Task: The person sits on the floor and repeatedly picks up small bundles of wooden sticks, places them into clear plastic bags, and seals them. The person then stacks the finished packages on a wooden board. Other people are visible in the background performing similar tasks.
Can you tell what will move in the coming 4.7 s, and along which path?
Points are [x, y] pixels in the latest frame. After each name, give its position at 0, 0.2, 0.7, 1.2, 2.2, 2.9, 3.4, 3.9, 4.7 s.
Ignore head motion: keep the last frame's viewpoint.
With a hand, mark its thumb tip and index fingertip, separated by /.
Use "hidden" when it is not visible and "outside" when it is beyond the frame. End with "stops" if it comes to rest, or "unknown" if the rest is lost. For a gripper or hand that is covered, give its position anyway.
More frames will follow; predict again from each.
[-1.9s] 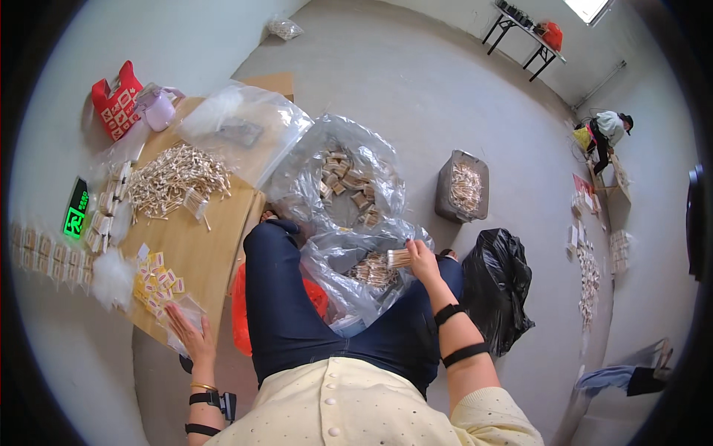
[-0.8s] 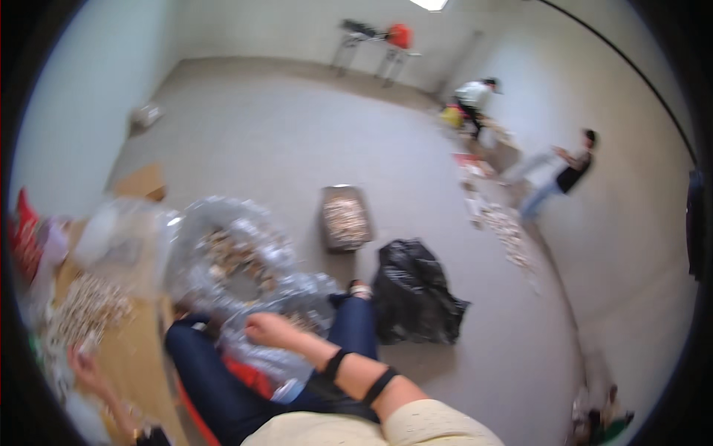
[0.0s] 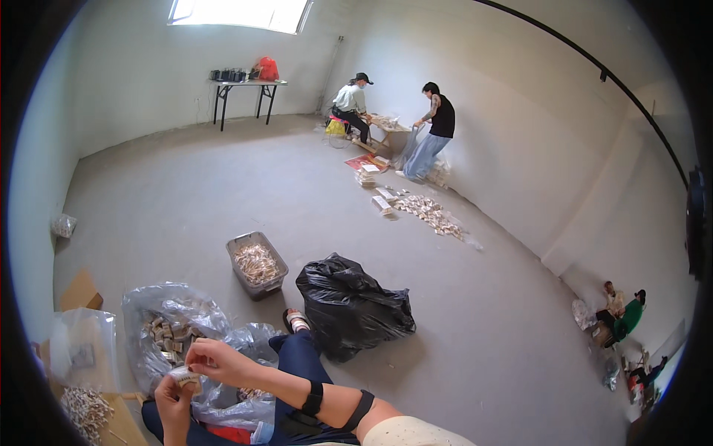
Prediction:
small clear swab bag: [185, 379] [192, 387] [191, 369] [193, 375] [177, 374] [175, 367] [177, 363] [180, 369] [172, 383]
bundle of cotton swabs: [186, 381] [192, 390] hidden hidden [177, 375] [178, 367] [181, 363] [190, 361] [232, 346]
yellow paper label: hidden [192, 392] hidden hidden [179, 377] [186, 369] [189, 366] [192, 367] [180, 388]
left hand: [191, 385]/[187, 375] [196, 391]/[193, 386] [186, 377]/[186, 385] [183, 377]/[184, 384] [157, 365]/[164, 373] [155, 356]/[161, 368] [161, 354]/[162, 368] [157, 363]/[159, 374] [165, 381]/[166, 390]
right hand: [195, 370]/[193, 362] [201, 374]/[200, 369] [197, 381]/[203, 375] [196, 376]/[202, 373] [179, 349]/[183, 352] [184, 341]/[181, 354] [188, 339]/[188, 353] [193, 338]/[193, 351] [239, 326]/[240, 336]

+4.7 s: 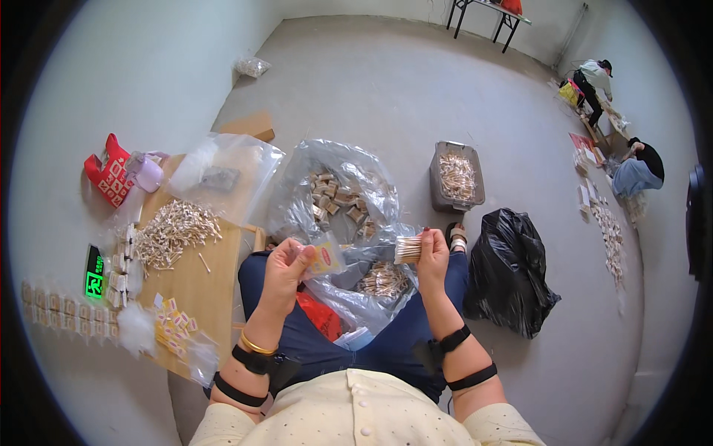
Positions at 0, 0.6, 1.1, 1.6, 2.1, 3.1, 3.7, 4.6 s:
small clear swab bag: [322, 258] [316, 263] [263, 274] [224, 300] [200, 357] hidden hidden hidden
yellow paper label: [320, 259] [315, 265] [272, 273] [249, 283] [225, 294] [365, 222] [344, 241] hidden
left hand: [311, 247]/[304, 256] [305, 256]/[296, 265] [257, 270]/[250, 279] [210, 303]/[210, 311] [210, 360]/[185, 356] [213, 260]/[191, 239] [343, 257]/[342, 259] [356, 280]/[360, 276]
right hand: [426, 232]/[417, 241] [335, 259]/[331, 257] [284, 268]/[279, 262] [243, 281]/[247, 281] [215, 300]/[217, 292] [368, 219]/[365, 221] [349, 209]/[350, 210] [288, 226]/[290, 223]

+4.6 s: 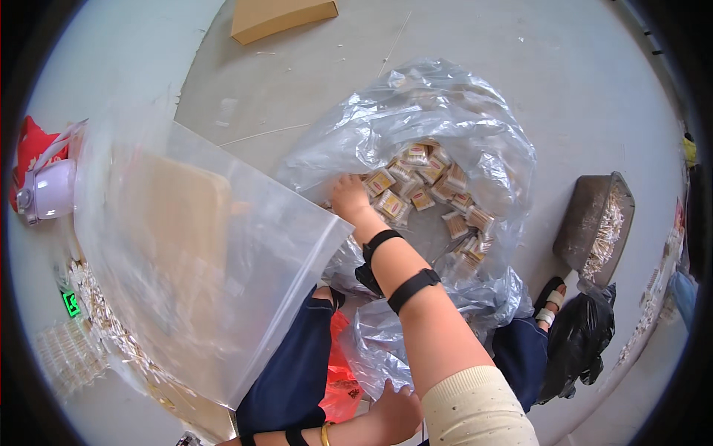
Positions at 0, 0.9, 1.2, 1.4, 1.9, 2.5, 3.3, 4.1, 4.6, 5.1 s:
large clear plastic sack of swab packets: [414, 173] [413, 178] [413, 180] [415, 181] [420, 183] [433, 196] stops
bunch of cotton swab packets: hidden hidden hidden hidden hidden [414, 229] [415, 214] [420, 212] [445, 283] outside
left hand: [414, 422]/[423, 399] [416, 419]/[417, 403] [423, 419]/[428, 391] [427, 425]/[435, 391] [425, 406]/[430, 374] [388, 231]/[365, 219] [399, 194]/[406, 197] [405, 198]/[412, 200] [434, 278]/[436, 271] outside/[205, 441]
right hand: [332, 204]/[336, 193] [361, 214]/[342, 199] [379, 209]/[367, 197] [421, 220]/[418, 198] [415, 231]/[431, 205] [435, 233]/[457, 221] [428, 196]/[435, 199] [430, 189]/[428, 194] [476, 263]/[472, 259] outside/[216, 439]

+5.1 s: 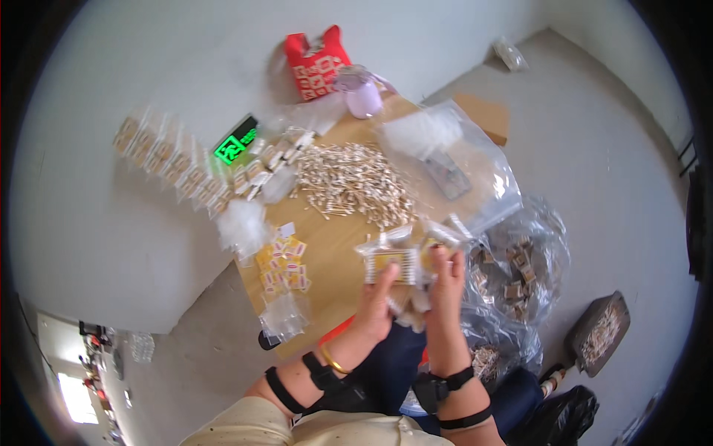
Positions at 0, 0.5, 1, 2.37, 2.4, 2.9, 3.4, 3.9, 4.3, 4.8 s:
bunch of cotton swab packets: [410, 262] [332, 249] [330, 243] [324, 241] stops
small clear swab bag: hidden hidden hidden [382, 338] [394, 341] [506, 410] [487, 427] [483, 424] [487, 416] [494, 419]
bundle of cotton swabs: hidden hidden hidden [377, 337] [388, 341] [508, 408] [487, 427] [483, 424] [488, 417] [496, 420]
left hand: [395, 267]/[399, 260] [311, 242]/[325, 244] [307, 242]/[303, 239] [389, 351]/[388, 337] [395, 355]/[394, 340] [481, 428]/[474, 422] [473, 405]/[486, 396] [480, 416]/[498, 397] [474, 399]/[473, 394] [495, 411]/[474, 410]
right hand: [439, 251]/[440, 245] [351, 231]/[355, 236] [358, 227]/[367, 220] [408, 348]/[407, 343] [419, 354]/[419, 349] [477, 422]/[488, 422] outside/[503, 437] [529, 422]/[528, 403] [538, 411]/[528, 398] [540, 413]/[526, 396]

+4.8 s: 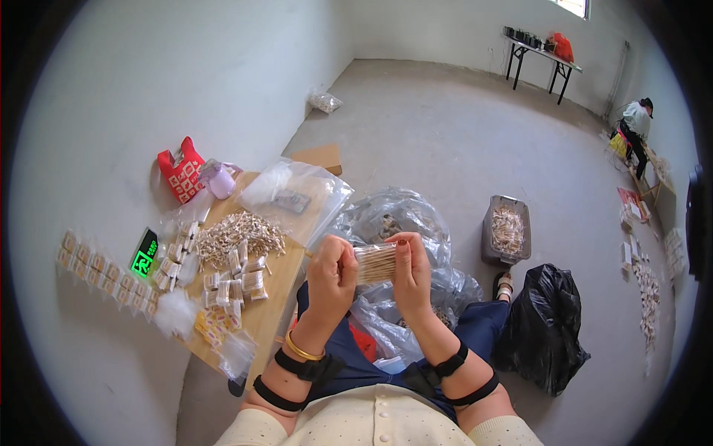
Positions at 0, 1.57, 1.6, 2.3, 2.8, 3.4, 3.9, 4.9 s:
small clear swab bag: [373, 263] [427, 253] [429, 253] [383, 273] [359, 282] [291, 297] [248, 332] [242, 354]
bundle of cotton swabs: [375, 263] [442, 256] [443, 256] [449, 303] hidden hidden hidden hidden
yellow paper label: hidden [438, 253] [439, 253] [389, 273] [360, 281] [282, 296] [248, 327] [218, 321]
left hand: [351, 244]/[346, 259] [404, 230]/[396, 236] [412, 234]/[402, 236] [377, 268]/[370, 274] [352, 279]/[348, 284] [287, 297]/[283, 303] [241, 331]/[242, 335] [268, 359]/[241, 344]
right hand: [403, 240]/[390, 245] [468, 233]/[449, 246] [468, 233]/[451, 247] [465, 289]/[468, 293] [379, 279]/[374, 275] [310, 290]/[305, 286] [267, 318]/[268, 318] [249, 320]/[243, 314]

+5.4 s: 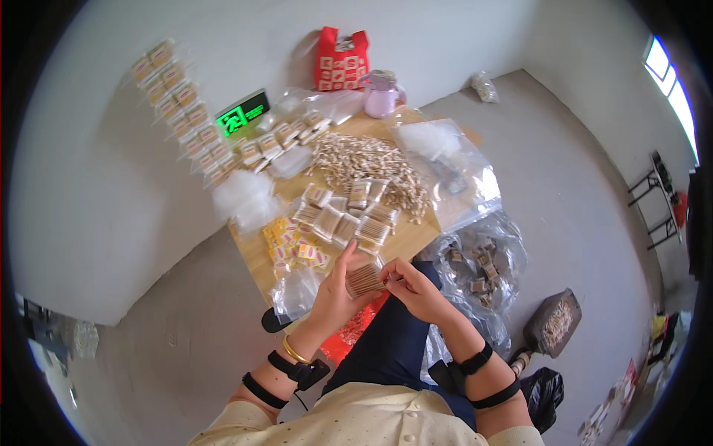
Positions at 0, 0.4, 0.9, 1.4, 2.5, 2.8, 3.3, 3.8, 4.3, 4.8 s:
small clear swab bag: [364, 279] [454, 299] [539, 319] [550, 348] [539, 329] [538, 329] [538, 330] [543, 333] [547, 334] [522, 334]
bundle of cotton swabs: [364, 279] [452, 299] [540, 318] [550, 348] [540, 329] [539, 330] [542, 331] [545, 335] [555, 336] [517, 356]
left hand: [377, 295]/[354, 244] [436, 301]/[437, 260] [495, 320]/[488, 319] [500, 324]/[491, 309] [514, 279]/[500, 285] [512, 286]/[497, 292] [518, 288]/[495, 297] [528, 297]/[511, 302] [523, 312]/[513, 314] [494, 311]/[485, 315]
right hand: [390, 280]/[384, 276] [460, 299]/[460, 297] [491, 328]/[498, 328] [531, 332]/[529, 329] [541, 303]/[528, 301] [543, 299]/[527, 297] [542, 298]/[524, 298] [544, 303]/[526, 303] [555, 307]/[537, 312] [525, 348]/[519, 352]

